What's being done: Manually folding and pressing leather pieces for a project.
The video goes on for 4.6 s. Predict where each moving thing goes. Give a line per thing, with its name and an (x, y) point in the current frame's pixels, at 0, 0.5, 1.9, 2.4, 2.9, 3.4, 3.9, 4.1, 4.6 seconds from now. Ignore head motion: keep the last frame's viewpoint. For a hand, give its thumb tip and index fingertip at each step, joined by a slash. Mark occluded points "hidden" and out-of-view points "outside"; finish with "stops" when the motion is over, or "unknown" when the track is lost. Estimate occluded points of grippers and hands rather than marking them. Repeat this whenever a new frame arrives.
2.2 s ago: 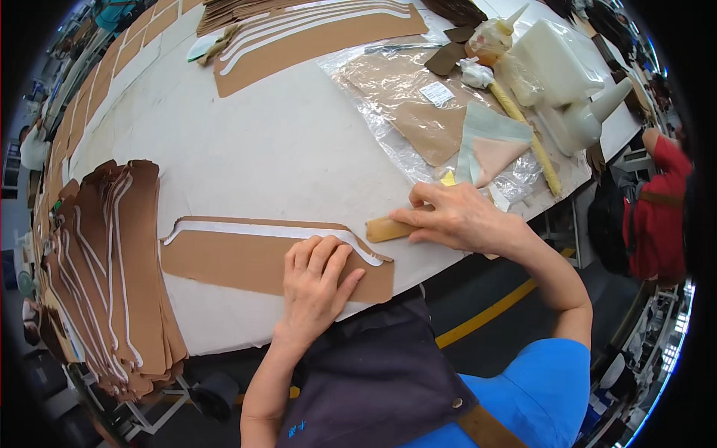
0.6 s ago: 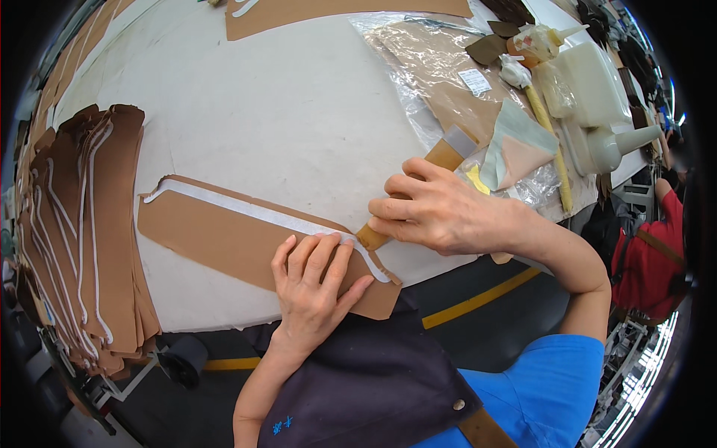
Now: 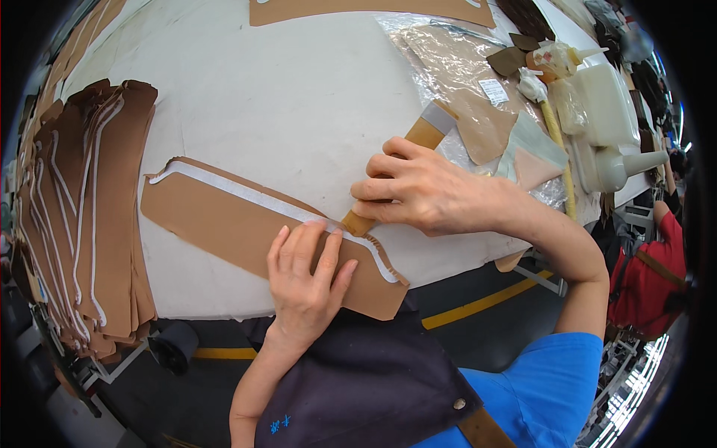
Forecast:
flat wooden folding tool with taped end: (401, 169) (349, 145) (199, 103) (267, 124) (226, 118) (199, 116) (177, 136) (196, 113) (346, 69)
brown leather piece with white tape: (267, 236) (264, 236) (236, 232) (242, 245) (240, 245) (234, 240) (235, 239) (239, 242) (262, 248)
left hand: (349, 263)/(338, 233) (294, 238)/(288, 215) (221, 195)/(189, 172) (231, 221)/(202, 195) (228, 218)/(204, 193) (225, 218)/(202, 195) (219, 218)/(202, 198) (214, 213)/(196, 199) (211, 206)/(196, 191)
right hand: (386, 216)/(379, 209) (339, 189)/(331, 189) (209, 138)/(201, 142) (269, 160)/(245, 163) (233, 152)/(220, 161) (212, 151)/(208, 163) (194, 169)/(185, 181) (199, 140)/(181, 134) (234, 172)/(211, 169)

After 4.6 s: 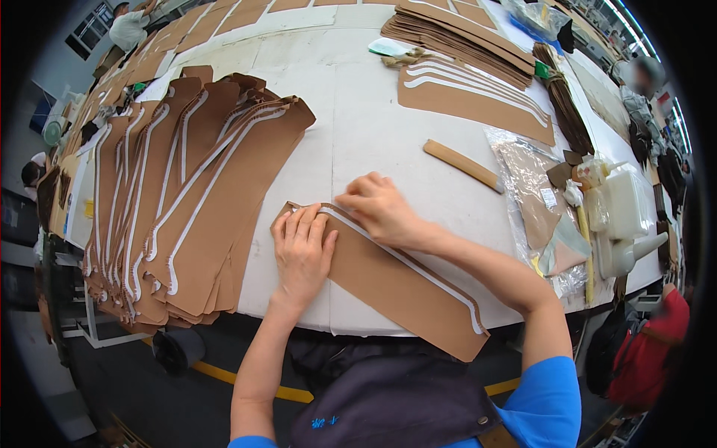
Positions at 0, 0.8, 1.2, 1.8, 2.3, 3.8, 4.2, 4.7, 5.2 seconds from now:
flat wooden folding tool with taped end: (464, 165) (465, 162) (519, 189) (538, 205) stops
brown leather piece with white tape: (379, 277) (386, 278) (381, 270) (225, 190) stops
brown leather piece with white tape: (479, 108) (479, 108) (479, 108) (472, 111) (474, 109) (398, 243) (409, 268) stops
left hand: (331, 233)/(323, 216) (351, 230)/(355, 200) (316, 238)/(308, 232) (201, 230)/(189, 196) (399, 110)/(409, 97) (322, 217)/(328, 207) (451, 248)/(456, 238) (463, 256)/(468, 251) (464, 259)/(469, 259)
right hand: (358, 213)/(339, 204) (461, 175)/(460, 157) (516, 201)/(522, 192) (431, 128)/(433, 123) (433, 109)/(428, 108) (457, 236)/(455, 219) (482, 265)/(481, 255) (477, 267)/(479, 262) (480, 272)/(480, 267)

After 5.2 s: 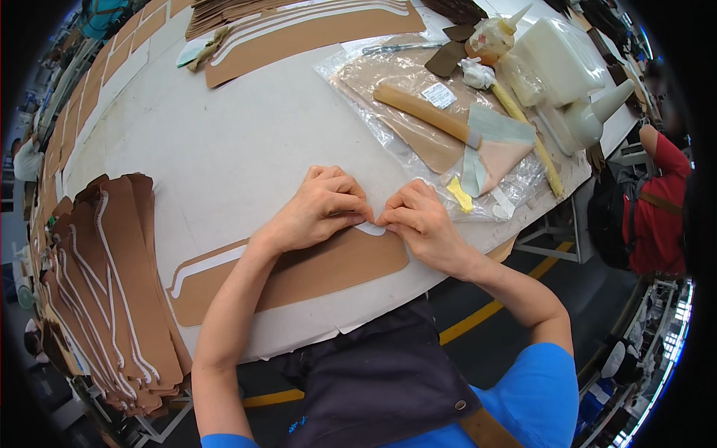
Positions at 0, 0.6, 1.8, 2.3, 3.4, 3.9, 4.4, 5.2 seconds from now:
flat wooden folding tool with taped end: (429, 113) (429, 113) (429, 113) (429, 113) (429, 113) (429, 113) (429, 113) (455, 219)
brown leather piece with white tape: (294, 271) (289, 268) (271, 296) (262, 304) (245, 305) (252, 299) (294, 284) (290, 283)
left hand: (359, 224)/(365, 221) (343, 251)/(354, 231) (243, 300)/(227, 290) (241, 295)/(216, 284) (235, 293)/(213, 274) (232, 290)/(213, 271) (209, 286)/(201, 276) (377, 273)/(374, 249)
right hand: (389, 228)/(384, 224) (396, 237)/(377, 222) (315, 246)/(310, 238) (221, 259)/(222, 251) (238, 251)/(216, 271) (247, 244)/(227, 262) (277, 205)/(242, 194) (433, 246)/(414, 232)

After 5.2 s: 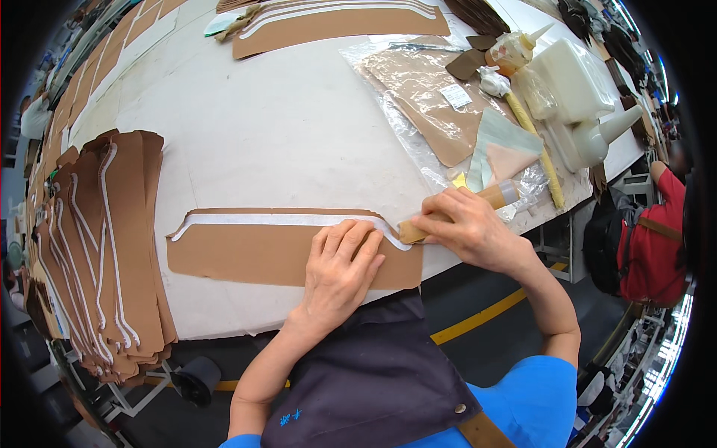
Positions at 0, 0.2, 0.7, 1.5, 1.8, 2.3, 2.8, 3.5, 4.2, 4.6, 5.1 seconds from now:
flat wooden folding tool with taped end: (459, 212) (451, 207) (445, 217) (422, 193) (413, 186) (415, 188) (389, 179) (325, 167) (243, 156) (213, 158) (228, 170)
brown leather piece with white tape: (294, 250) (296, 250) (291, 258) (289, 260) (290, 260) (289, 261) (287, 261) (277, 262) (267, 260) (261, 261) (276, 281)
left hand: (376, 258)/(378, 232) (379, 262)/(379, 234) (381, 283)/(380, 251) (379, 280)/(369, 248) (375, 274)/(361, 247) (364, 274)/(355, 247) (349, 273)/(334, 245) (302, 264)/(288, 240) (257, 247)/(224, 222) (251, 245)/(212, 224) (273, 269)/(236, 245)
right hand: (435, 237)/(419, 220) (429, 237)/(411, 223) (424, 256)/(410, 241) (405, 238)/(390, 231) (398, 234)/(390, 230) (409, 233)/(398, 229) (390, 228)/(384, 226) (326, 213)/(319, 217) (247, 202)/(241, 203) (220, 199)/(215, 201) (237, 212)/(232, 217)

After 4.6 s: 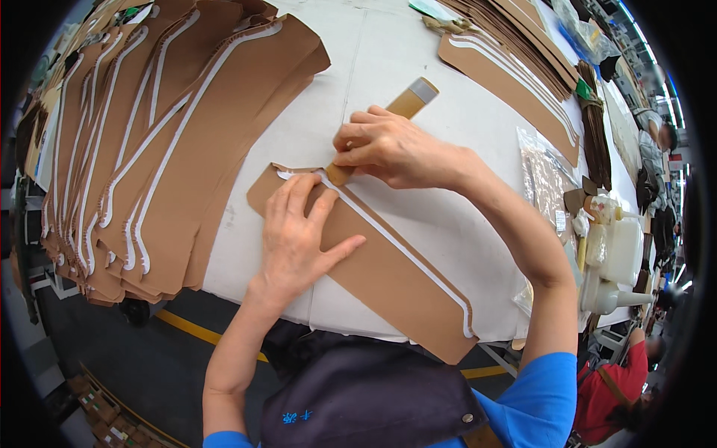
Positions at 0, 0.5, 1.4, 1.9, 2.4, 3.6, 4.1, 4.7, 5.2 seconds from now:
flat wooden folding tool with taped end: (382, 132) (388, 156) (479, 183) (523, 245) stops
brown leather piece with white tape: (362, 261) (369, 288) (380, 293) (360, 278) (378, 290) stops
left hand: (354, 237)/(330, 191) (364, 273)/(346, 230) (347, 239)/(347, 209) (276, 224)/(270, 217) (434, 295)/(456, 284) (432, 291)/(449, 280) stops
right hand: (354, 173)/(348, 172) (370, 200)/(362, 202) (446, 190)/(441, 165) (503, 245)/(511, 231) (463, 287)/(468, 282) (460, 275)/(467, 274) stops

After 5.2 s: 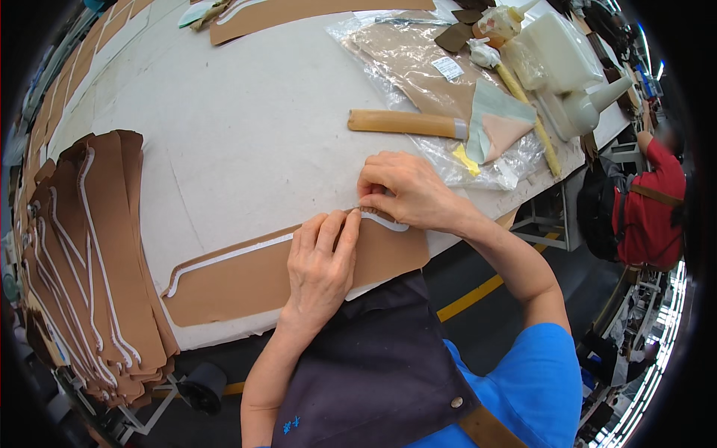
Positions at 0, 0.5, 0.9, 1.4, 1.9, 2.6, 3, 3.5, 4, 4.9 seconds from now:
brown leather piece with white tape: (297, 270) (298, 269) (299, 268) (298, 269) (298, 267) (307, 267) (305, 271) (123, 266) stops
brown leather piece with white tape: (319, 9) (319, 9) (319, 9) (319, 9) (319, 9) (319, 9) (321, 7) (311, 5) outside (274, 243)
left hand: (346, 237)/(353, 212) (343, 241)/(358, 213) (342, 245)/(353, 221) (341, 245)/(350, 222) (337, 250)/(345, 231) (218, 289)/(198, 259) (209, 288)/(200, 286) (87, 321)/(80, 316) (296, 30)/(275, 16) (204, 245)/(216, 220)
right hand: (365, 203)/(372, 197) (373, 203)/(375, 196) (369, 207)/(374, 201) (367, 204)/(372, 199) (369, 196)/(373, 193) (380, 184)/(378, 175) (304, 27)/(305, 25) (283, 18)/(283, 17) outside (361, 181)/(355, 155)

